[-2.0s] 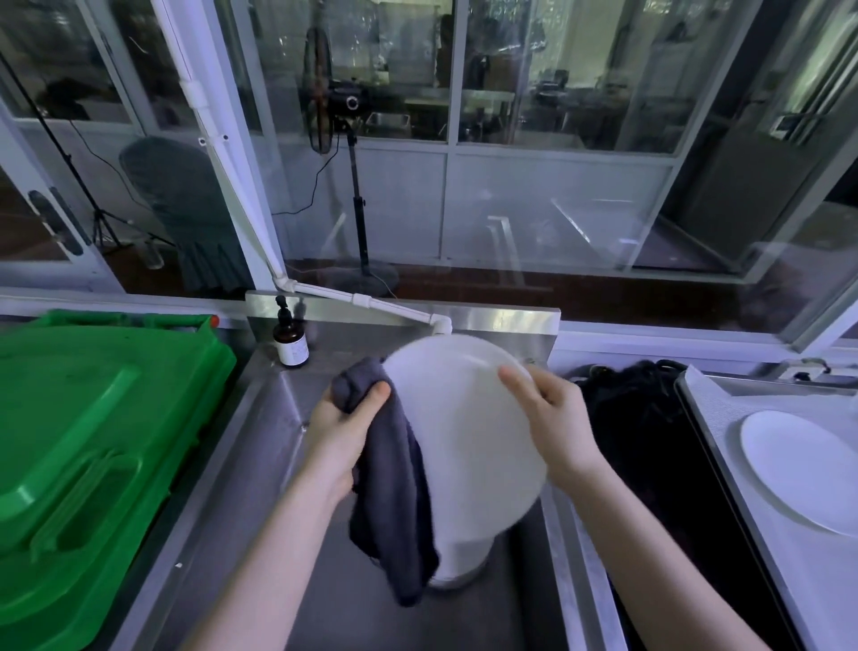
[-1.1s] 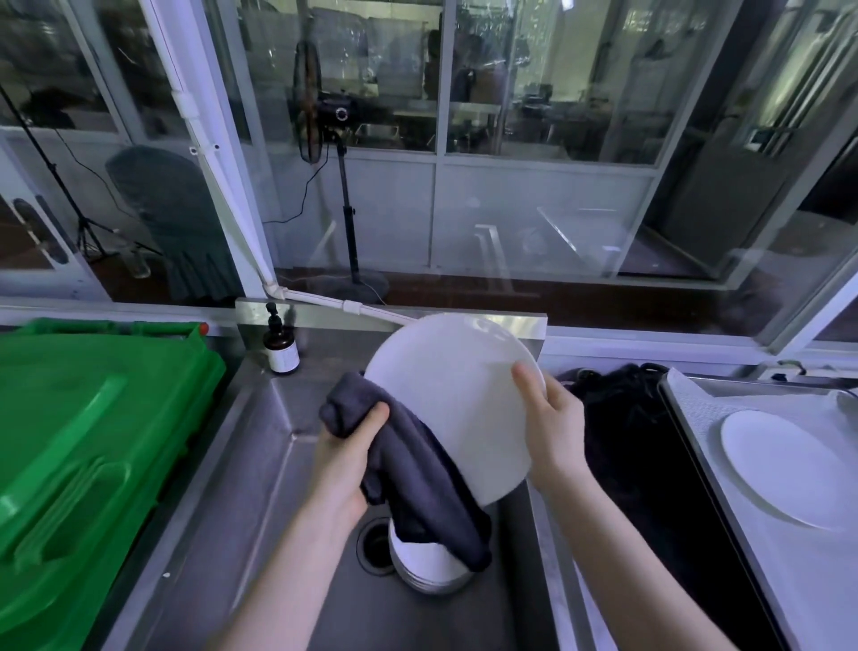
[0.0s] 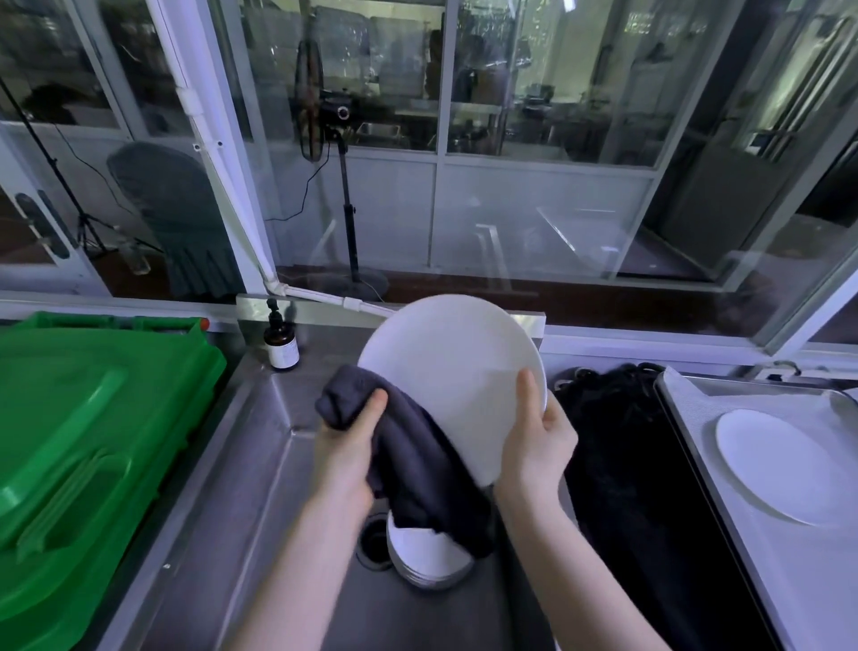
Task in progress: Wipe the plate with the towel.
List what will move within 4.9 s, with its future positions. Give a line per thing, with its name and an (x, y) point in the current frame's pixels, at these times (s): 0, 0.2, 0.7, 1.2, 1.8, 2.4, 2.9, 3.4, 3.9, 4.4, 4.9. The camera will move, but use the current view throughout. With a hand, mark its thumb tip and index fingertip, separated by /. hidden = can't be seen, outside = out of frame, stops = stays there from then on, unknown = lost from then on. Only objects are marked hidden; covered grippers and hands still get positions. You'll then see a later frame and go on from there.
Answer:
white round plate: (452, 392) (441, 387) (451, 420) (455, 444) (456, 396) (461, 441) (439, 400) (430, 396) (446, 465) (417, 411) (431, 466)
dark grey towel: (412, 459) (402, 447) (376, 442) (375, 441) (398, 429) (380, 442) (372, 442) (393, 453) (357, 474) (376, 466) (357, 492)
left hand: (376, 384)/(365, 399) (370, 380)/(357, 400) (385, 377)/(366, 370) (405, 383)/(387, 356) (385, 354)/(369, 372) (406, 380)/(382, 357) (367, 370)/(342, 378) (353, 388)/(349, 411) (384, 406)/(367, 393) (345, 398)/(326, 417) (357, 415)/(340, 438)
right hand: (527, 371)/(502, 393) (511, 366)/(500, 394) (484, 346)/(502, 382) (470, 366)/(505, 404) (513, 348)/(509, 397) (457, 363)/(506, 391) (488, 343)/(485, 346) (493, 360)/(481, 395) (442, 377)/(485, 397) (481, 365)/(467, 384) (446, 382)/(476, 412)

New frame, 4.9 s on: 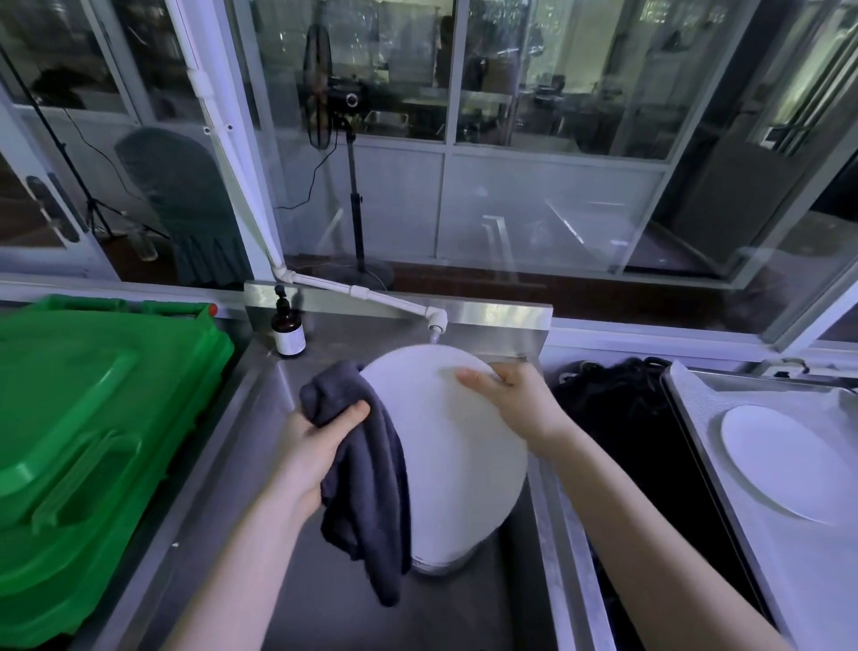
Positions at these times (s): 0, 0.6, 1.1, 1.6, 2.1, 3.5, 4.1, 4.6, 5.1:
white round plate: (437, 452) (450, 454) (405, 394) (421, 403) (432, 445) (464, 425) (463, 411) (459, 355) (431, 379)
dark grey towel: (363, 477) (363, 471) (361, 442) (345, 403) (414, 376) (402, 374) (412, 384) (429, 402) (454, 368)
left hand: (365, 400)/(347, 423) (384, 397)/(371, 401) (337, 378)/(320, 396) (310, 367)/(333, 385) (458, 388)/(430, 329) (411, 384)/(396, 348) (418, 403)/(405, 361) (442, 418)/(431, 372) (469, 381)/(459, 338)
right hand: (454, 370)/(483, 400) (456, 360)/(490, 394) (457, 414)/(488, 344) (434, 444)/(407, 417) (468, 352)/(428, 374) (510, 358)/(478, 400) (510, 341)/(480, 370) (539, 319)/(509, 331) (497, 348)/(451, 357)

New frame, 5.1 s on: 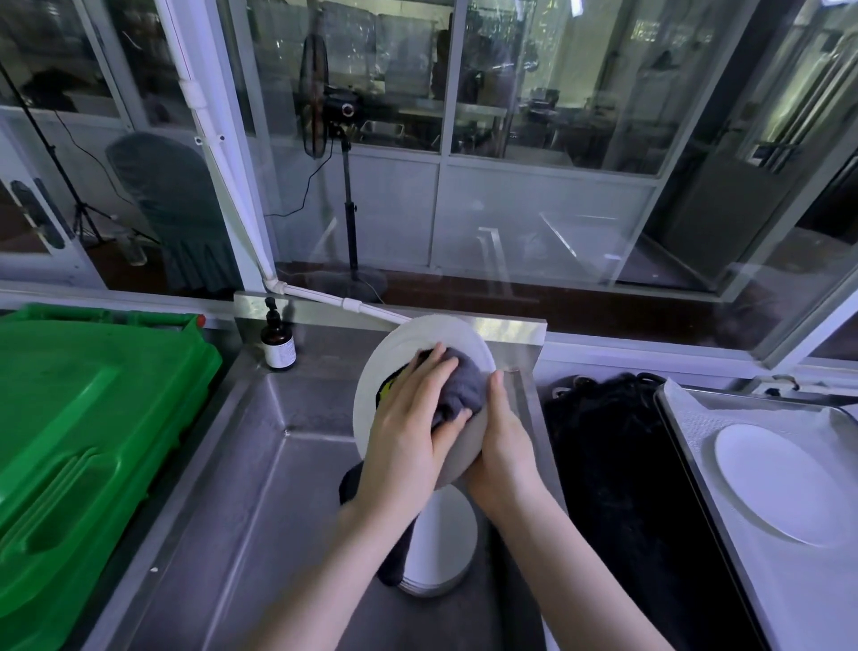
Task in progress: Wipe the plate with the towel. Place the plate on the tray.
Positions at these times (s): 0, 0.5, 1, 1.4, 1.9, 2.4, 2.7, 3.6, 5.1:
white round plate: (424, 401) (423, 411) (443, 416) (456, 406) (452, 435) (430, 469) (429, 439) (444, 479) (830, 492)
dark grey towel: (448, 392) (441, 407) (421, 420) (416, 417) (394, 421) (361, 490) (379, 517) (366, 549) (721, 514)
left hand: (464, 405)/(454, 360) (459, 426)/(451, 380) (443, 444)/(436, 398) (430, 446)/(420, 398) (398, 428)/(391, 386) (393, 406)/(393, 378) (364, 460)/(363, 453) (387, 462)/(391, 463) (772, 489)/(768, 460)
right hand: (492, 371)/(445, 378) (484, 373)/(445, 386) (512, 374)/(476, 381) (522, 365)/(488, 383) (513, 387)/(472, 398) (487, 410)/(455, 417) (493, 390)/(460, 407) (447, 580)/(440, 498) outside

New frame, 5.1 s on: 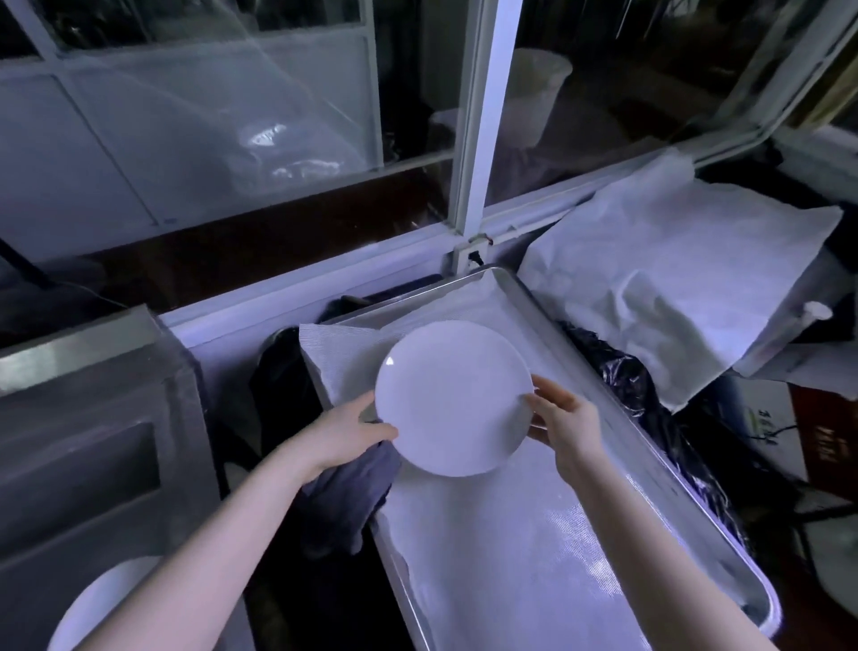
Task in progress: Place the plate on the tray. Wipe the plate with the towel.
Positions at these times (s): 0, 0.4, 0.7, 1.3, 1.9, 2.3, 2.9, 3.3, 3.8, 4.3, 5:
white round plate: (454, 397) (440, 391) (444, 390) (453, 379) stops
dark grey towel: (347, 494) (352, 481) (358, 481) (344, 491) outside outside outside outside outside outside outside
white round plate: (107, 607) (107, 607) (107, 607) (107, 607) (107, 607) (107, 607) (113, 637) (115, 637) outside outside outside
left hand: (396, 429)/(401, 386) (390, 420)/(395, 388) (398, 418)/(397, 385) (379, 421)/(363, 384) (18, 619)/(45, 604) outside outside outside outside outside outside
right hand: (525, 401)/(519, 380) (503, 391)/(498, 371) (509, 389)/(498, 371) (501, 390)/(498, 377) (216, 520)/(204, 522) (102, 643)/(125, 615) (152, 629)/(186, 589) (158, 623)/(192, 583) (54, 627)/(56, 588) outside outside

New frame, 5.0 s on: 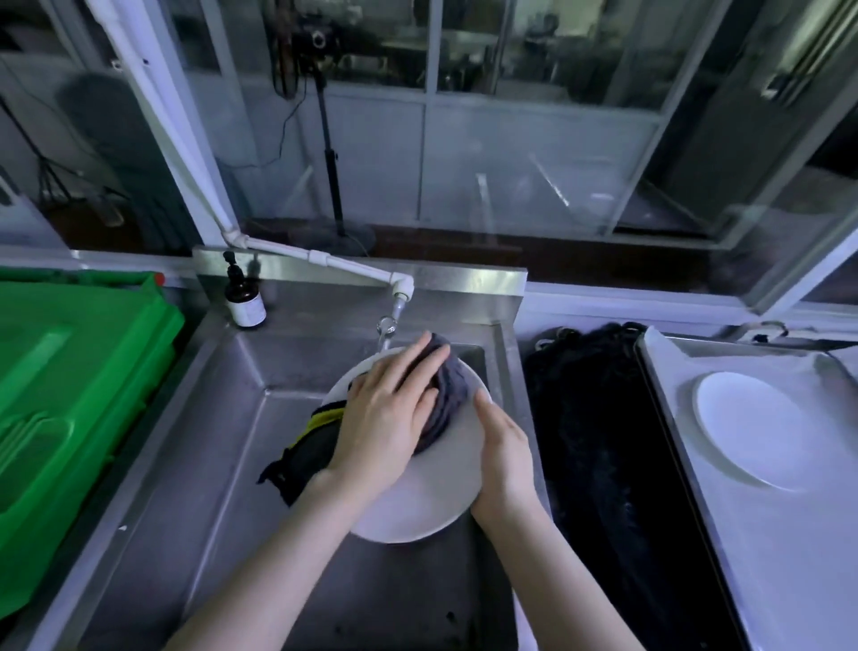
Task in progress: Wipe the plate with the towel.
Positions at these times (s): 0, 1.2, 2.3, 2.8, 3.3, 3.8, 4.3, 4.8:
dark grey towel: (389, 416) (431, 398) (440, 384) (471, 386) (388, 409) (420, 423) (431, 431) (436, 464)
white round plate: (409, 450) (454, 427) (449, 395) (461, 377) (460, 437) (492, 439) (505, 446) (514, 404)
left hand: (428, 388)/(440, 348) (449, 370)/(440, 321) (492, 387)/(481, 334) (501, 422)/(497, 370) (480, 361)/(489, 320) (469, 323)/(476, 312) (487, 364)/(482, 321) (448, 345)/(425, 346)
right hand: (471, 390)/(448, 391) (518, 378)/(495, 371) (521, 353)/(493, 348) (538, 341)/(505, 341) (525, 369)/(497, 374) (562, 372)/(529, 367) (561, 365)/(521, 370) (591, 341)/(556, 342)

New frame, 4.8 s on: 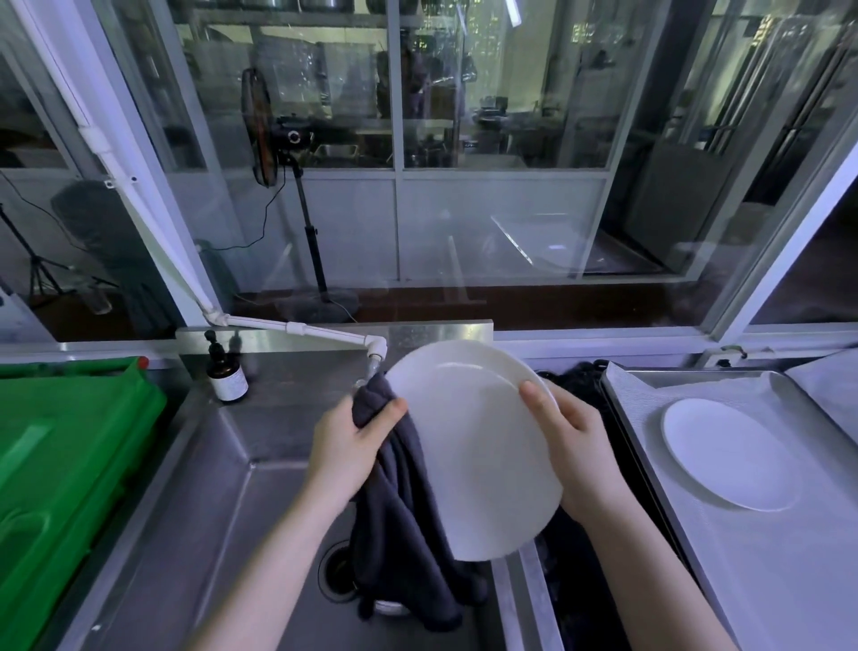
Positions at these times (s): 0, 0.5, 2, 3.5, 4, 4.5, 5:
dark grey towel: (402, 517) (359, 500) (411, 520) (375, 506) (396, 524) (394, 558) (386, 495)
white round plate: (469, 450) (456, 467) (449, 456) (447, 485) (453, 501) (454, 533) (414, 423)
left hand: (404, 401)/(386, 404) (408, 397)/(394, 361) (379, 422)/(371, 411) (409, 416)/(404, 390) (418, 434)/(414, 410) (421, 454)/(416, 425) (343, 412)/(339, 413)
right hand: (524, 385)/(497, 389) (491, 384)/(476, 408) (497, 385)/(517, 430) (433, 398)/(473, 415) (443, 414)/(471, 445) (432, 436)/(451, 456) (489, 389)/(483, 416)

